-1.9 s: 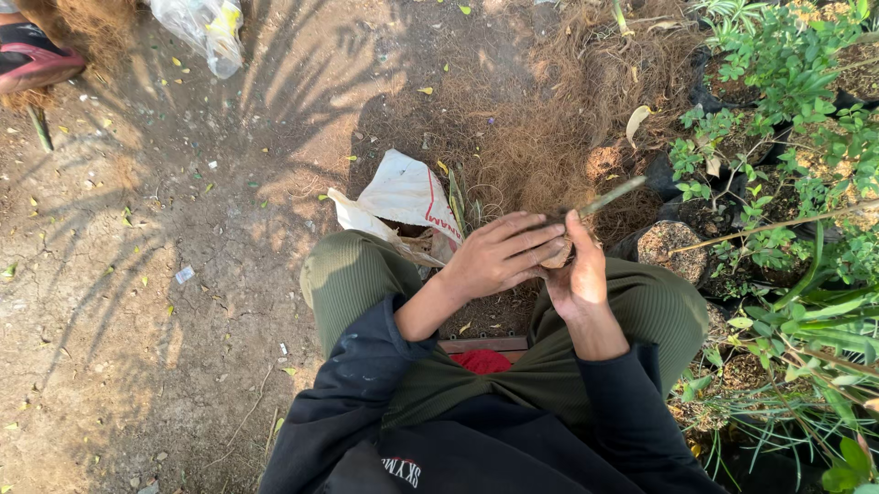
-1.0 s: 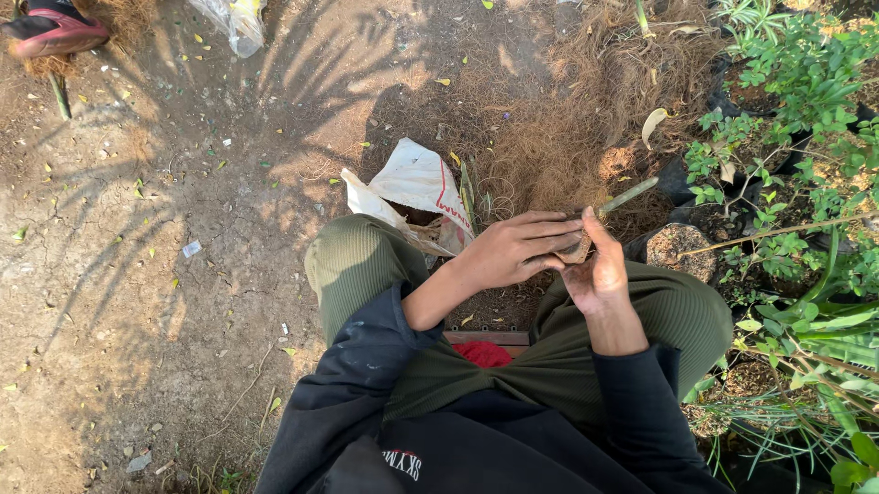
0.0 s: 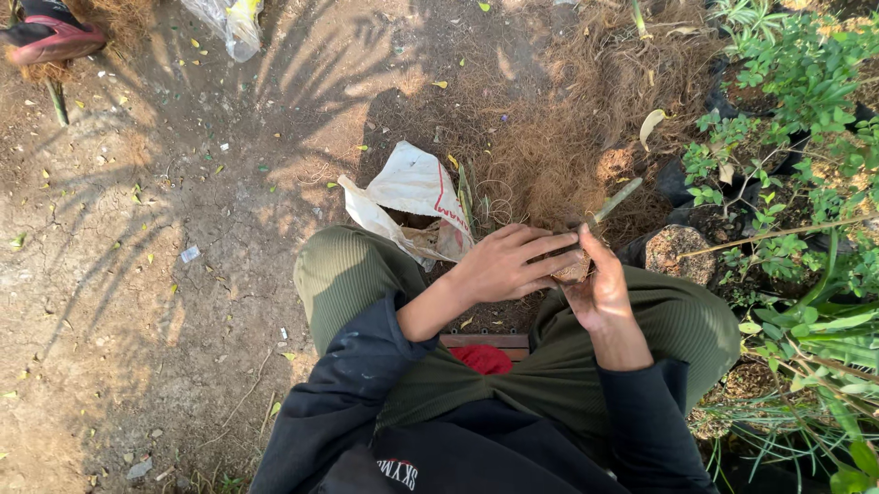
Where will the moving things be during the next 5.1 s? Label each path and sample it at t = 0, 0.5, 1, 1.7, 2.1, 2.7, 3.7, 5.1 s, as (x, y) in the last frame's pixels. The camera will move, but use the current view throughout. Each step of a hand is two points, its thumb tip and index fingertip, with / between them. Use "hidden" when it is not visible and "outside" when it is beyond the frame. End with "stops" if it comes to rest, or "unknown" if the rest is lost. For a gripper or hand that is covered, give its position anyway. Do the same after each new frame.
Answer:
left hand: (555, 287)/(579, 253) (552, 277)/(575, 240) (564, 262)/(561, 213) (564, 271)/(557, 215) (555, 272)/(554, 225) (548, 277)/(543, 229) (553, 279)/(565, 251) (551, 279)/(550, 225)
right hand: (590, 228)/(571, 228) (585, 215)/(569, 219) (589, 222)/(572, 223) (598, 213)/(571, 216) (594, 219)/(579, 212) (611, 216)/(581, 211) (586, 231)/(576, 211) (571, 228)/(565, 209)

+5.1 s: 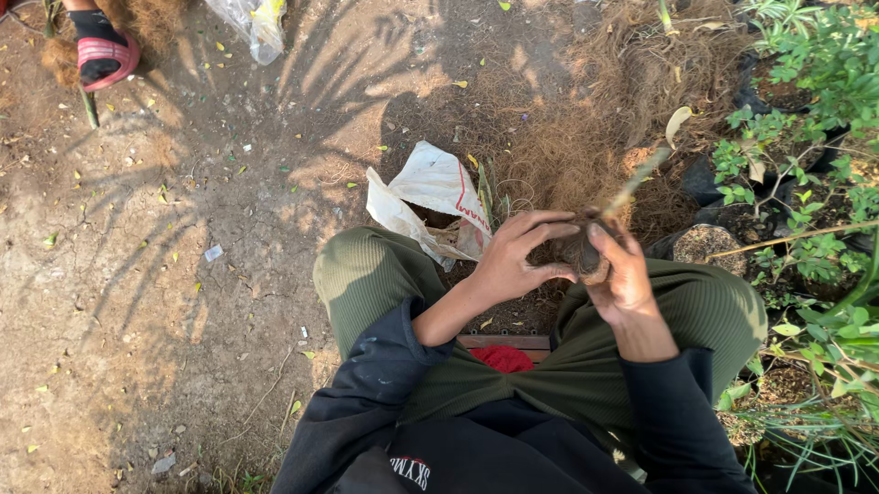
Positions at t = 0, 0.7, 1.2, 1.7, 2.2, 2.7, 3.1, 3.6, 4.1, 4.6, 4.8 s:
brown fibrous root ball with green stem: (582, 244) (586, 248) (588, 246) (581, 245) (574, 265) (594, 267) (594, 279) (594, 276) (604, 286) (592, 288) (612, 264)
left hand: (572, 283)/(572, 229) (573, 274)/(570, 230) (578, 279)/(570, 222) (578, 274)/(553, 208) (576, 291)/(570, 262) (584, 301)/(566, 257) (574, 286)/(569, 295) (590, 318)/(575, 255) (579, 306)/(565, 289) (565, 267)/(562, 297) (573, 263)/(570, 250)
right hand: (593, 232)/(587, 212) (592, 230)/(597, 212) (591, 228)/(593, 212) (606, 222)/(585, 215) (604, 235)/(578, 216) (674, 230)/(624, 233) (633, 255)/(597, 259) (668, 227)/(622, 260) (655, 250)/(619, 273) (618, 267)/(591, 265) (659, 224)/(628, 238)

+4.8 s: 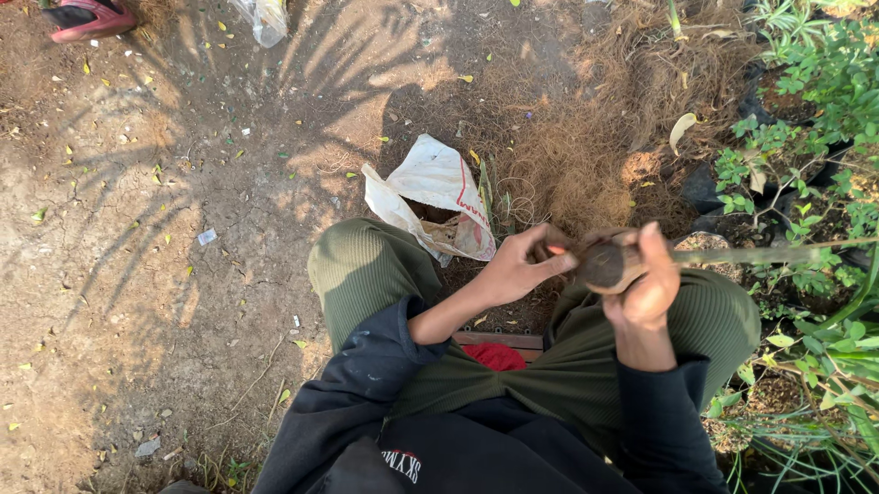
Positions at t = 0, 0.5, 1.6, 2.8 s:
brown fibrous root ball with green stem: (610, 266) (607, 267) (516, 241) (519, 246)
left hand: (571, 264)/(567, 252) (583, 292)/(570, 223) (527, 211)/(531, 208) (520, 212)/(540, 209)
right hand: (658, 229)/(627, 242) (647, 227)/(615, 239) (563, 236)/(571, 220) (514, 272)/(542, 254)

